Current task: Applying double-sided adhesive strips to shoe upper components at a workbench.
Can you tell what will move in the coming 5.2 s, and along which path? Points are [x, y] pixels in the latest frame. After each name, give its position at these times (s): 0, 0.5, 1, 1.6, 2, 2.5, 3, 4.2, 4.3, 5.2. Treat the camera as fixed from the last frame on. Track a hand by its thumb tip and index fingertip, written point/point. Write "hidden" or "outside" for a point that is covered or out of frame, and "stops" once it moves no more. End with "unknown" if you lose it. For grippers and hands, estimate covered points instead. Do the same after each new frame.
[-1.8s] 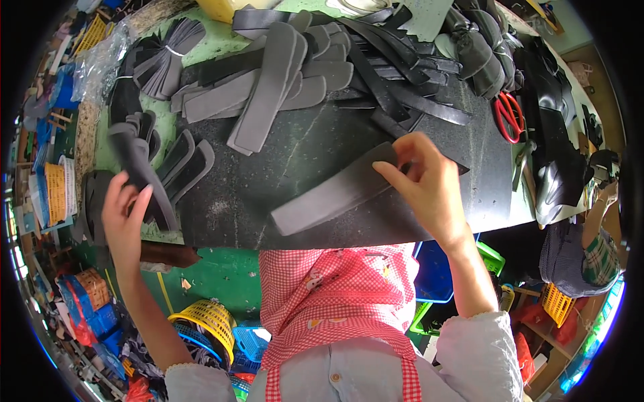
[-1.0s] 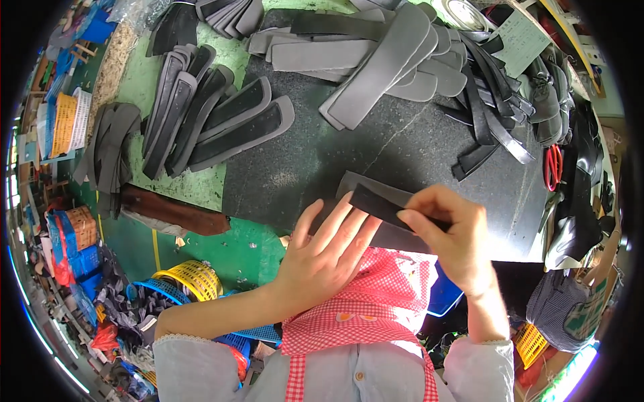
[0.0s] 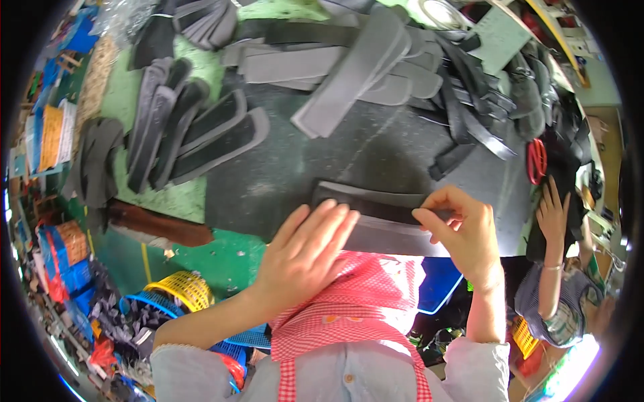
gray curved shoe piece: [374, 206] [393, 209] [396, 220] [396, 241] [155, 131] [159, 136] stops
black adhesive strip: [372, 208] [389, 208] [395, 220] [396, 239] [157, 131] [161, 136] stops
gray shoe piece with black strip attached: [177, 131] [177, 131] [177, 131] [177, 131] [177, 131] [187, 137] [299, 202] [312, 209] [315, 205] [316, 204]
left hand: [343, 257]/[348, 217] [364, 228]/[367, 186] [374, 220]/[378, 211] [369, 268]/[372, 257] [152, 152]/[143, 142] [193, 159]/[168, 126] [267, 211]/[265, 163] [290, 267]/[300, 238] [288, 263]/[300, 235] [289, 266]/[293, 234]
right hand: [418, 215]/[425, 207] [427, 207]/[449, 202] [420, 235]/[428, 225] [402, 198]/[402, 184] [335, 110]/[339, 95] [207, 124]/[188, 110] [335, 231]/[332, 185] [316, 225]/[310, 197] [311, 217]/[306, 195] [320, 224]/[298, 208]

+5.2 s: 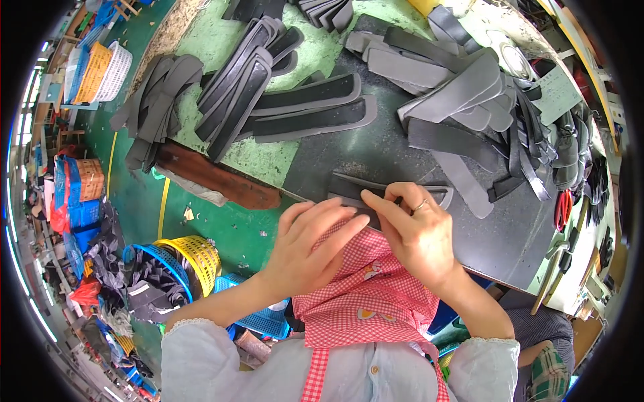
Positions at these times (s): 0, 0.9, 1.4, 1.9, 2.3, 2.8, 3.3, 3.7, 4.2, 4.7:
gray shoe piece with black strip attached: [387, 196] [276, 123] stops
gray curved shoe piece: [453, 141] [471, 177] [473, 201] [473, 177] [463, 195] [468, 211] [433, 212] stops
black adhesive strip: hidden hidden hidden hidden [520, 165] [528, 190] [452, 226] [432, 210] [436, 219] [433, 214]
left hand: [342, 250]/[360, 218] [411, 193]/[433, 156] [427, 227]/[468, 192] [391, 174]/[423, 159] [439, 228]/[469, 202] [452, 202]/[460, 197] [399, 255]/[418, 227] [397, 257]/[418, 229] [401, 249]/[419, 210] [392, 244]/[412, 203]
right hand: [383, 216]/[372, 196] [483, 141]/[485, 132] [471, 209]/[471, 197] [495, 195]/[502, 187] [530, 180]/[530, 164] [526, 193]/[520, 183] [453, 231]/[458, 227] [427, 206]/[435, 205] [472, 236]/[474, 242] [421, 278]/[455, 236]

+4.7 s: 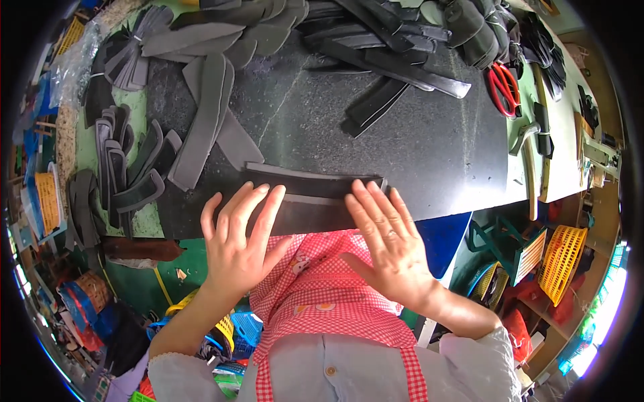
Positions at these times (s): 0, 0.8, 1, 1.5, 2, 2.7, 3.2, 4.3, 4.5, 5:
gray curved shoe piece: [315, 185] [335, 220] [329, 210] [297, 195] [302, 195] [189, 202] [125, 168] stops
black adhesive strip: [315, 186] [338, 215] [330, 207] [297, 196] [302, 196] [188, 200] [126, 168] stops
gray curved shoe piece: [204, 119] [204, 119] [204, 119] [204, 119] [204, 119] [204, 119] [242, 131] [294, 181] [272, 180] [286, 188]
black adhesive strip: hidden hidden hidden hidden hidden hidden hidden [407, 71] [408, 69] [314, 187]
gray curved shoe piece: hidden hidden hidden hidden hidden hidden [246, 123] [276, 99] stops
left hand: [289, 236]/[276, 190] [337, 205]/[340, 202] [322, 192]/[321, 189] [303, 250]/[304, 216] [307, 243]/[302, 208] [160, 226]/[156, 220] [268, 154]/[249, 103] [305, 223]/[306, 191] [277, 226]/[268, 183] [283, 240]/[268, 195]
right hand: [345, 254]/[350, 197] [370, 204]/[366, 192] [360, 232]/[352, 217] [345, 167]/[351, 146] [354, 178]/[364, 161] [294, 122]/[310, 125] [256, 154]/[248, 147] [419, 83]/[425, 71] [438, 80]/[442, 70] [333, 192]/[332, 182]

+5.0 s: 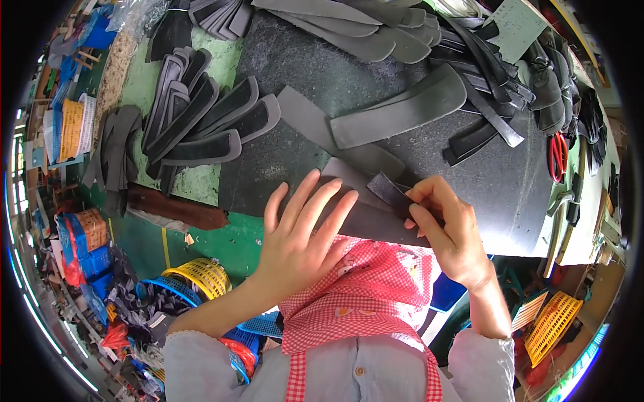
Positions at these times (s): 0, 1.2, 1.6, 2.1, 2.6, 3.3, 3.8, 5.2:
gray curved shoe piece: [372, 193] [390, 190] [390, 190] [376, 179] [246, 117] stops
black adhesive strip: [401, 199] [389, 195] [386, 188] [376, 180] [246, 118] stops
gray curved shoe piece: [401, 114] [401, 114] [401, 114] [401, 114] [401, 114] [390, 53] [393, 184] [377, 191]
black adhesive strip: hidden hidden hidden hidden [472, 107] [472, 100] [517, 101] [361, 189]
left hand: [345, 241]/[348, 194] [351, 244]/[356, 194] [353, 236]/[358, 191] [347, 188]/[353, 169] [399, 159]/[389, 99] [361, 87]/[359, 76] [352, 196]/[361, 182] [350, 240]/[352, 194]
right hand: [414, 208]/[415, 199] [423, 204]/[433, 199] [391, 235]/[408, 200] [415, 150]/[407, 117] [486, 125]/[490, 111] [447, 84]/[446, 100] [534, 110]/[520, 106] [369, 185]/[383, 180]

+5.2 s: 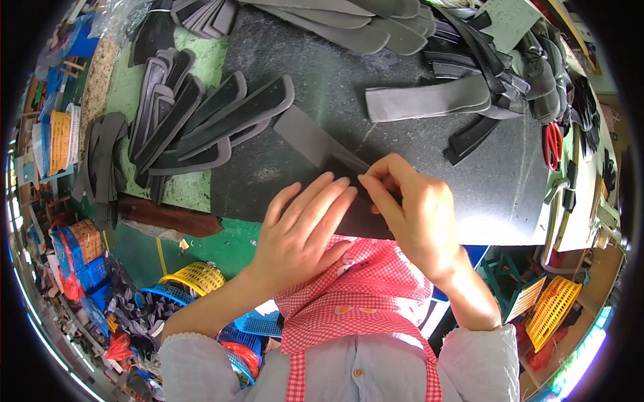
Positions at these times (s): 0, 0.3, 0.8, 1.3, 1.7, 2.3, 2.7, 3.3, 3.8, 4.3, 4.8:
gray curved shoe piece: [367, 181] [367, 181] [367, 181] [372, 178] [370, 178] [372, 170] [365, 189] [170, 107] stops
black adhesive strip: [357, 186] [378, 196] [387, 192] [377, 183] [372, 180] [373, 173] [365, 191] [171, 106] stops
gray curved shoe piece: [322, 149] [322, 149] [322, 149] [322, 149] [348, 147] [385, 147] [375, 104] [370, 176] [387, 185] [380, 186] [380, 186]
black adhesive strip: [473, 136] [473, 136] [473, 136] [473, 136] [473, 136] hidden hidden [474, 140] [446, 197] [374, 187] [383, 190]
left hand: [348, 239]/[348, 192] [347, 239]/[353, 193] [334, 214]/[355, 179] [346, 183]/[360, 166] [356, 186]/[361, 167] [337, 197]/[332, 195] [307, 205]/[301, 205] [342, 223]/[355, 188] [349, 249]/[355, 206] [346, 248]/[355, 209] [353, 239]/[351, 189]
right hand: [366, 182]/[380, 177] [429, 216]/[434, 219] [416, 250]/[426, 214] [405, 181]/[410, 161] [391, 196]/[398, 177] [409, 157]/[417, 131] [394, 139]/[402, 130] [483, 146]/[480, 134] [463, 178]/[442, 190] [359, 178]/[374, 177] [429, 202]/[439, 206]

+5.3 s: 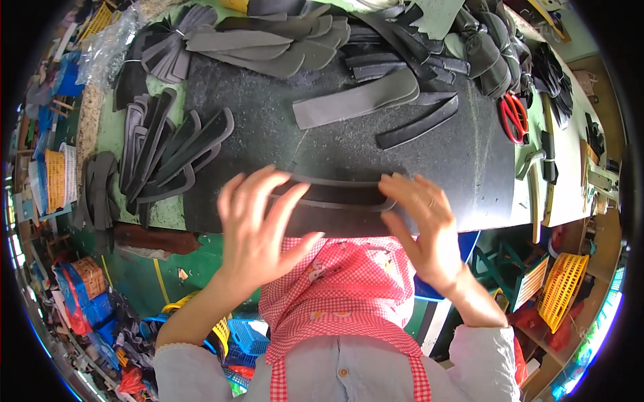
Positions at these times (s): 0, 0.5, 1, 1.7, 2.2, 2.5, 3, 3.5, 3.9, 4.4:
gray curved shoe piece: [334, 194] [200, 162] [193, 167] stops
black adhesive strip: [334, 195] [199, 161] [193, 168] stops
gray curved shoe piece: [356, 102] [341, 115] [308, 194] [321, 205] [309, 202] [316, 200] [316, 200] [316, 200] [285, 234] [177, 167]
black adhesive strip: [420, 125] [420, 125] [420, 125] [412, 132] [349, 200] [308, 201] [321, 205] [317, 201] [285, 233] [177, 168]
gray curved shoe piece: [360, 106] [343, 119] [327, 174] [320, 95] [320, 95] [320, 95] [320, 95] [320, 95] [319, 104] [343, 175]
black adhesive strip: hidden hidden [404, 99] [404, 99] [404, 99] [404, 99] [404, 99] [404, 99] [404, 99] [427, 107]
left hand: [314, 234]/[301, 177] [194, 179]/[203, 146] [310, 174]/[330, 168] [295, 199]/[292, 178] [292, 258]/[287, 221] [288, 255]/[290, 222] [300, 252]/[286, 208] [290, 249]/[287, 212] [263, 242]/[268, 228] [329, 229]/[324, 179]
right hand: [384, 220]/[386, 187] [359, 114]/[355, 100] [341, 194]/[334, 178] [413, 118]/[411, 105] [347, 205]/[349, 190] [288, 203]/[296, 194] [360, 212]/[371, 210] [342, 269]/[343, 212] [331, 156]/[321, 122] [438, 126]/[436, 113]

